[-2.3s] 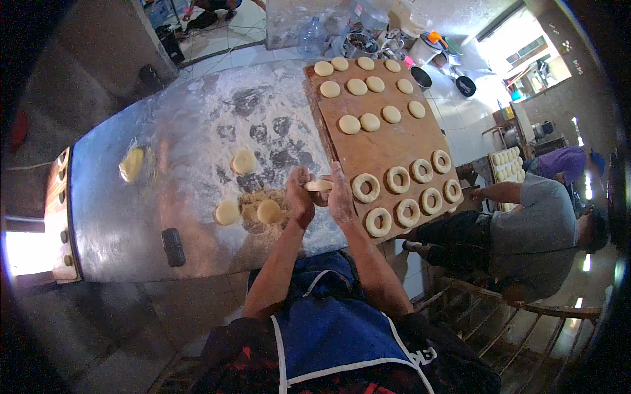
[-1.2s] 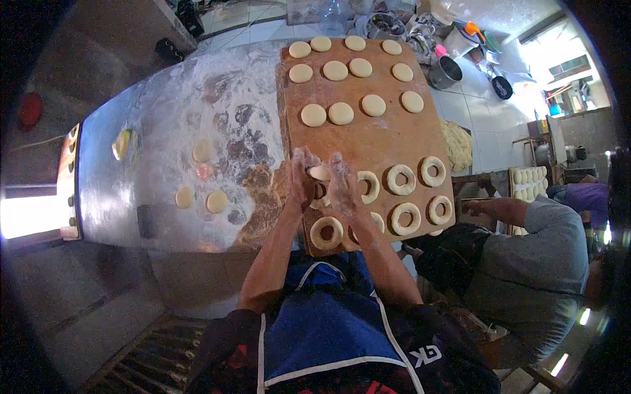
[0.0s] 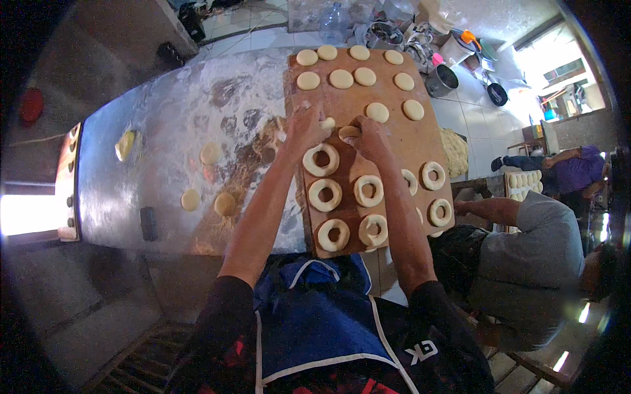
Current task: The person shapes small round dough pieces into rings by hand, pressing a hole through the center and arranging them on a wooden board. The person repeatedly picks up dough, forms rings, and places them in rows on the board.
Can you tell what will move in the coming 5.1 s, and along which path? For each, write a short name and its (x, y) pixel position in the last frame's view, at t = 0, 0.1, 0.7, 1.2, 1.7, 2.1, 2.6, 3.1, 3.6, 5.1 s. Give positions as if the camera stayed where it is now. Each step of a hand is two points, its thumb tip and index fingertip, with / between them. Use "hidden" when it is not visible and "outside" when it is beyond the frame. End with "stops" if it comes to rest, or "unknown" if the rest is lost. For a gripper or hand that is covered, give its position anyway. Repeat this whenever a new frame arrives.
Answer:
round dough piece: (324, 124) (312, 127) (234, 177) stops
dough piece shaped into a ring: (349, 133) (341, 143) (265, 185) (247, 199) (264, 198) (283, 190) (322, 186) (349, 179) (356, 173) (364, 151)
dough piece shaped into a ring: (377, 112) (377, 112) (377, 112) (377, 112) (377, 112) (377, 112) (377, 112) (377, 112) (377, 112) (305, 156)
left hand: (323, 126)/(318, 112) (309, 135)/(301, 121) (260, 195)/(253, 181) (244, 198)/(243, 181) (248, 177)/(256, 179) (268, 172)/(280, 176) (300, 161)/(313, 171) (337, 164)/(334, 159) (338, 148)/(348, 158) (294, 201)/(290, 189)
right hand: (345, 138)/(350, 126) (333, 153)/(339, 141) (282, 189)/(282, 177) (247, 208)/(250, 185) (271, 174)/(267, 186) (291, 175)/(289, 182) (331, 170)/(322, 186) (356, 166)/(354, 183) (372, 161)/(362, 176) (306, 162)/(311, 146)

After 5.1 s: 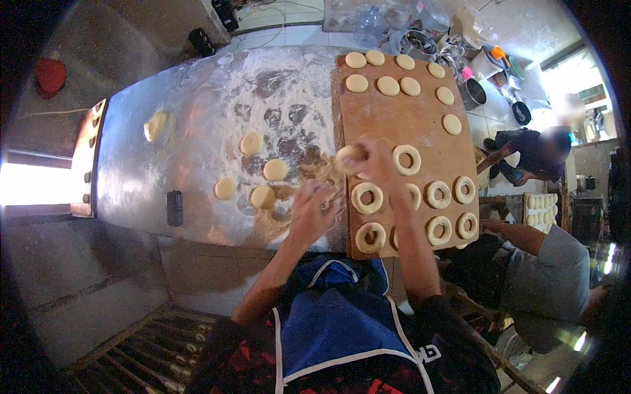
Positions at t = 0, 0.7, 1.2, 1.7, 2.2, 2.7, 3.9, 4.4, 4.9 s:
dough piece shaped into a ring: (350, 158) (289, 196) (280, 197) (305, 196) (345, 190) (393, 187) (436, 158) stops
dough piece shaped into a ring: (452, 124) (452, 124) (452, 124) (452, 124) (452, 124) (452, 124) (444, 122) (419, 132) (305, 186)
left hand: (337, 201)/(335, 188) (286, 199)/(285, 194) (274, 201)/(268, 179) (289, 174)/(296, 183) (324, 168)/(335, 172) (383, 165)/(386, 174) (419, 156)/(414, 145) (247, 107)/(251, 92) (267, 170)/(263, 165)
right hand: (350, 163)/(356, 148) (293, 202)/(298, 185) (304, 179)/(294, 187) (314, 178)/(302, 182) (362, 182)/(354, 182) (404, 182)/(397, 189) (444, 121)/(448, 110) (414, 156)/(421, 146) (305, 192)/(304, 181)

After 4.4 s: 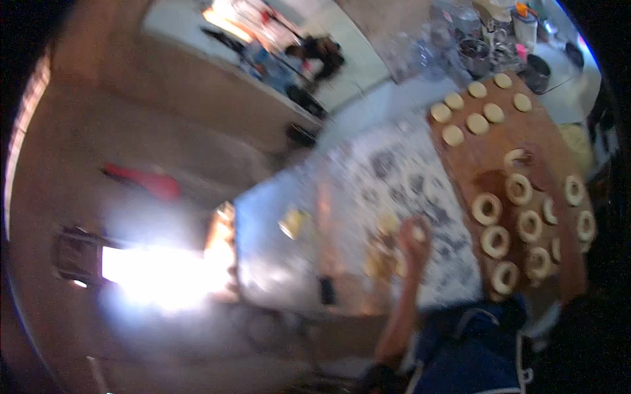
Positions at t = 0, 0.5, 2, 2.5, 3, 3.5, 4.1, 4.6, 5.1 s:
dough piece shaped into a ring: (516, 160) (439, 248) (439, 242) (489, 221) (522, 190) (558, 165) (559, 157) stops
left hand: (373, 201)/(371, 186) (403, 243)/(399, 240) (419, 239)/(428, 231) (471, 205)/(477, 205) (499, 174)/(509, 174) (541, 141)/(546, 152) (554, 152)/(547, 142) (399, 269)/(394, 257) (408, 266)/(407, 260)
right hand: (520, 185)/(523, 171) (440, 253)/(437, 243) (456, 217)/(448, 225) (501, 196)/(493, 211) (540, 165)/(526, 180) (569, 153)/(560, 162) (571, 182)/(574, 165) (534, 211)/(531, 201) (415, 268)/(413, 254)

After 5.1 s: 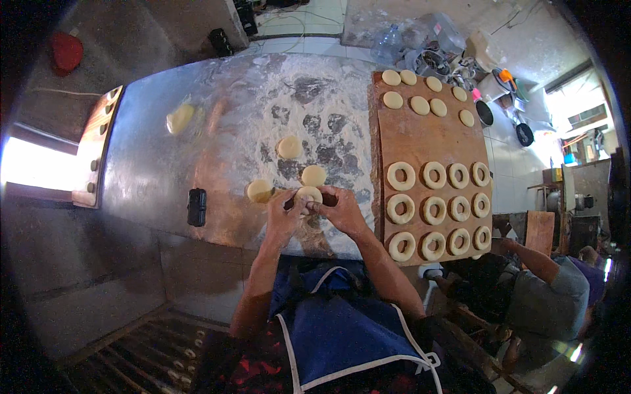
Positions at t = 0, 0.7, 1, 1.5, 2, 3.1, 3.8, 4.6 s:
dough piece shaped into a ring: (308, 197) (305, 200) (332, 195) (377, 187) (409, 171) (400, 139) stops
dough piece shaped into a ring: (420, 104) (420, 104) (420, 104) (420, 104) (420, 104) (415, 111) (303, 134) (300, 180)
left hand: (307, 200)/(304, 195) (292, 201)/(298, 187) (315, 178)/(319, 173) (369, 164)/(368, 170) (394, 145)/(399, 160) (390, 140)/(383, 129) (291, 175)/(287, 171) (296, 177)/(290, 159)
right hand: (313, 205)/(312, 190) (326, 180)/(312, 192) (339, 180)/(328, 192) (384, 173)/(378, 190) (423, 158)/(418, 174) (409, 112)/(410, 103) (310, 137)/(313, 126) (308, 164)/(300, 155)

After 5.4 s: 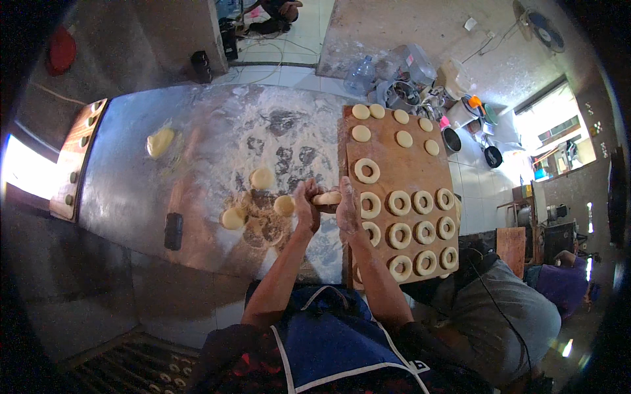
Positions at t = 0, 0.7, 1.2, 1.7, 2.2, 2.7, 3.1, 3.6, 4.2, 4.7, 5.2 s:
dough piece shaped into a ring: (326, 198) (388, 187) (396, 172) stops
dough piece shaped into a ring: (404, 139) (404, 139) (404, 139) (395, 142) (321, 203) (301, 225) (293, 234) (300, 227) (334, 224) (371, 212) (415, 182)
left hand: (307, 180)/(313, 189) (375, 176)/(374, 167) (384, 153)/(379, 154) (375, 164)/(374, 153) (241, 231)/(240, 227) (298, 229)/(296, 223) (290, 234)/(287, 224) (281, 216)/(287, 211) (328, 214)/(326, 208) (356, 191)/(362, 197) (408, 157)/(408, 169)
right hand: (341, 174)/(328, 189) (400, 175)/(384, 190) (401, 173)/(412, 161) (392, 138)/(396, 131) (323, 207)/(324, 194) (305, 233)/(314, 218) (293, 240)/(301, 220) (319, 210)/(306, 221) (347, 212)/(338, 216) (385, 205)/(377, 211) (428, 179)/(420, 183)

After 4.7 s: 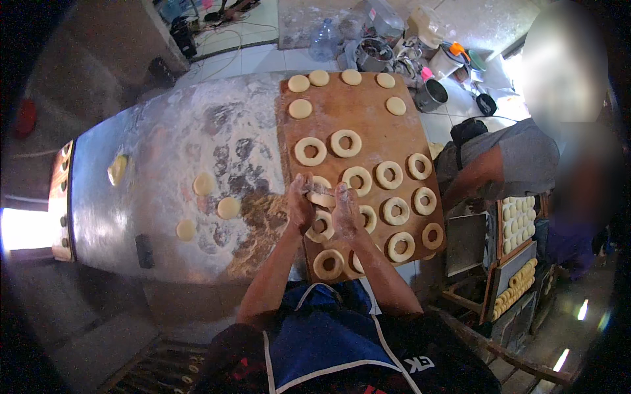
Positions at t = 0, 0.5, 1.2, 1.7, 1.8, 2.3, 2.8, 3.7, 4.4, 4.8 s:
dough piece shaped into a ring: (321, 199) (376, 153) (382, 142) stops
dough piece shaped into a ring: (395, 105) (395, 105) (389, 107) (262, 216) (234, 244) (224, 247) (225, 250) (295, 211) (401, 149) (413, 137)
left hand: (299, 178)/(311, 182) (358, 126)/(364, 138) (372, 136)/(367, 128) (185, 261)/(186, 257) (191, 263)/(190, 259) (226, 250)/(226, 243) (225, 250)/(218, 237) (277, 191)/(288, 190) (387, 129)/(390, 141) (403, 115)/(394, 117)
right hand: (330, 191)/(329, 196) (389, 148)/(381, 153) (387, 119)/(388, 104) (270, 223)/(267, 211) (244, 244)/(242, 232) (233, 251)/(238, 232) (237, 223)/(233, 229) (306, 192)/(302, 207) (416, 140)/(406, 158) (419, 139)/(433, 132)

